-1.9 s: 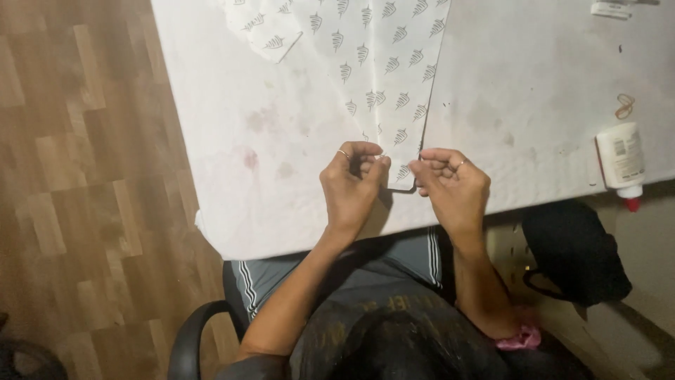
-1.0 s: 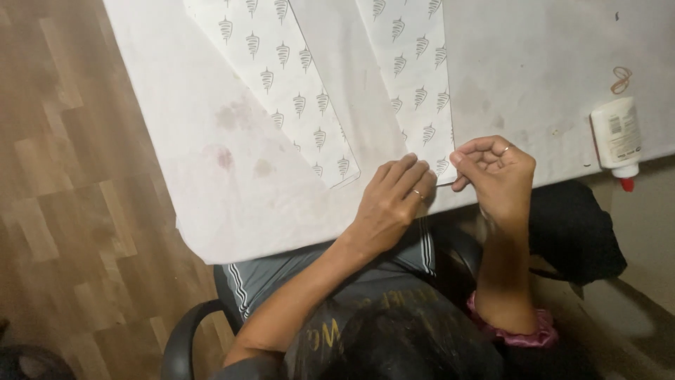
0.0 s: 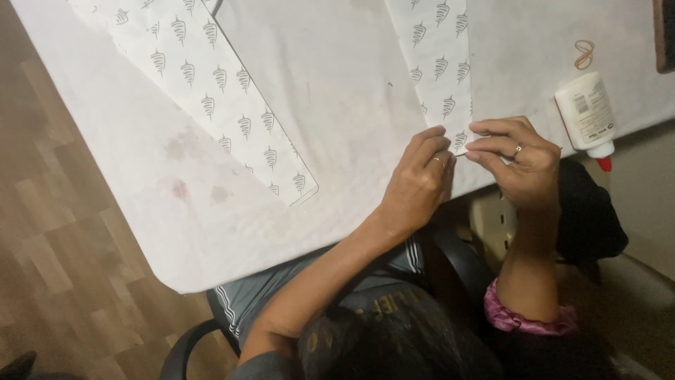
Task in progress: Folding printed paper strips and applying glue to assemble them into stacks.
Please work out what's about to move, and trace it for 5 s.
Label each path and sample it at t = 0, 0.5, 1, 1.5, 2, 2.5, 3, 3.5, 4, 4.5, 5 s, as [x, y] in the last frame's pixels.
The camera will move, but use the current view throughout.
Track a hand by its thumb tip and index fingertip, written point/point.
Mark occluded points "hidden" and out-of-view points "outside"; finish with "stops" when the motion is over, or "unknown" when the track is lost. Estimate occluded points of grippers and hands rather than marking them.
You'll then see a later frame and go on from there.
leaf-printed paper strip: [437, 58] [436, 60] [429, 65] [426, 60] [393, 67] stops
leaf-printed paper strip: [219, 103] [219, 103] [219, 103] [247, 77] [353, 78] [353, 79] [353, 85] [351, 82] [354, 80] [354, 80] [349, 75]
left hand: [454, 155]/[449, 156] [457, 145]/[449, 153] [431, 157]/[441, 155] [330, 169]/[308, 134] [384, 185]/[385, 172] [384, 188]/[382, 181] [392, 189]/[388, 174] [386, 182]/[385, 176] [387, 180]/[384, 181] [389, 173]/[388, 171] [373, 179]/[385, 147]
right hand: [464, 149]/[468, 146] [463, 143]/[473, 143] [483, 139]/[476, 130] [457, 135]/[477, 130] [398, 184]/[400, 179] [394, 176]/[394, 172] [404, 169]/[408, 141] [404, 174]/[404, 167] [400, 172]/[402, 171] [396, 170]/[404, 169] [435, 156]/[437, 148]

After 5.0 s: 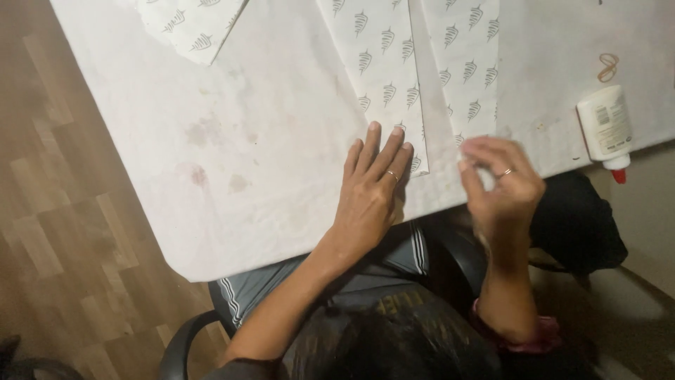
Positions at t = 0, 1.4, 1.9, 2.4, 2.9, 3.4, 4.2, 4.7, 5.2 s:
leaf-printed paper strip: [380, 72] [431, 53] [440, 59] stops
leaf-printed paper strip: [195, 25] [306, 53] [374, 60] [376, 70] [376, 70] [379, 65] [390, 67] stops
leaf-printed paper strip: hidden [264, 63] [284, 65] [284, 65] [284, 65] [284, 65] [282, 64] [326, 83] [330, 85]
left hand: [392, 177]/[408, 146] [353, 147]/[310, 118] [396, 164]/[400, 137] [394, 175]/[390, 172] [390, 163]/[387, 164] [384, 171]/[398, 146] [291, 151]/[287, 101] [364, 167]/[352, 143] [371, 190]/[362, 177]
right hand: [456, 158]/[459, 151] [465, 137]/[473, 115] [426, 155]/[427, 128] [406, 178]/[405, 168] [401, 168]/[407, 162] [438, 158]/[437, 144] [403, 168]/[397, 153] [402, 173]/[399, 151] [374, 190]/[372, 180]

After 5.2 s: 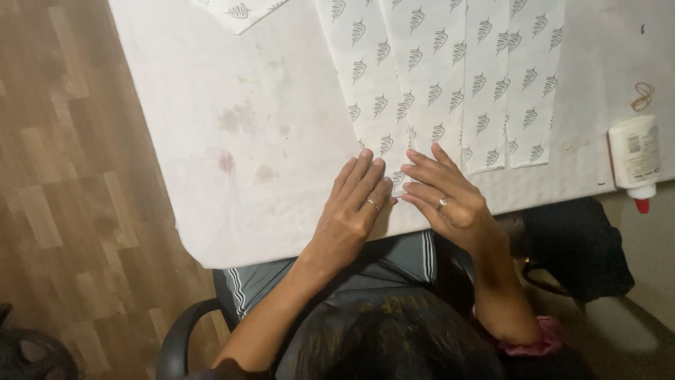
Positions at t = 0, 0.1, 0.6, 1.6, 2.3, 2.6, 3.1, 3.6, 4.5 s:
leaf-printed paper strip: [243, 12] [243, 12] [243, 12] [280, 19] [310, 80] [306, 88] [312, 99] [314, 100] [315, 103]
leaf-printed paper strip: hidden hidden hidden [214, 8] [214, 8] hidden hidden hidden [266, 81]
left hand: [396, 194]/[389, 180] [394, 195]/[390, 183] [392, 187]/[384, 184] [308, 100]/[278, 50] [363, 181]/[353, 151] [363, 197]/[350, 163] [347, 203]/[345, 193] [351, 194]/[343, 191] [329, 187]/[277, 135]
right hand: [400, 195]/[399, 185] [398, 195]/[400, 188] [398, 187]/[406, 186] [404, 187]/[398, 176] [404, 189]/[390, 179] [401, 185]/[389, 176] [358, 201]/[356, 195] [358, 191]/[362, 190] [364, 191]/[360, 188]

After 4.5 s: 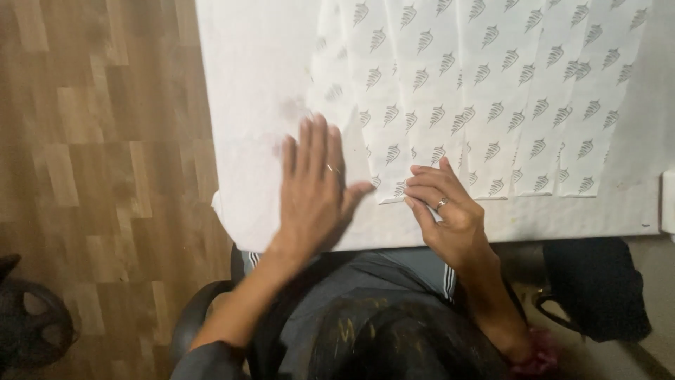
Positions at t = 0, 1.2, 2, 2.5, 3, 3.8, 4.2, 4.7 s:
leaf-printed paper strip: [332, 74] [328, 110] [329, 108] [332, 102] stops
leaf-printed paper strip: hidden hidden hidden hidden hidden [270, 58] [275, 87] [290, 106]
left hand: [374, 187]/[333, 128] [361, 219]/[348, 184] [345, 200]/[341, 198] [316, 104]/[312, 82] unknown
right hand: [409, 197]/[406, 193] [361, 215]/[357, 201] [351, 201]/[358, 201] [363, 202]/[341, 189] [367, 201]/[345, 188] [363, 202]/[342, 189] [363, 202]/[340, 188] [338, 204]/[325, 193]

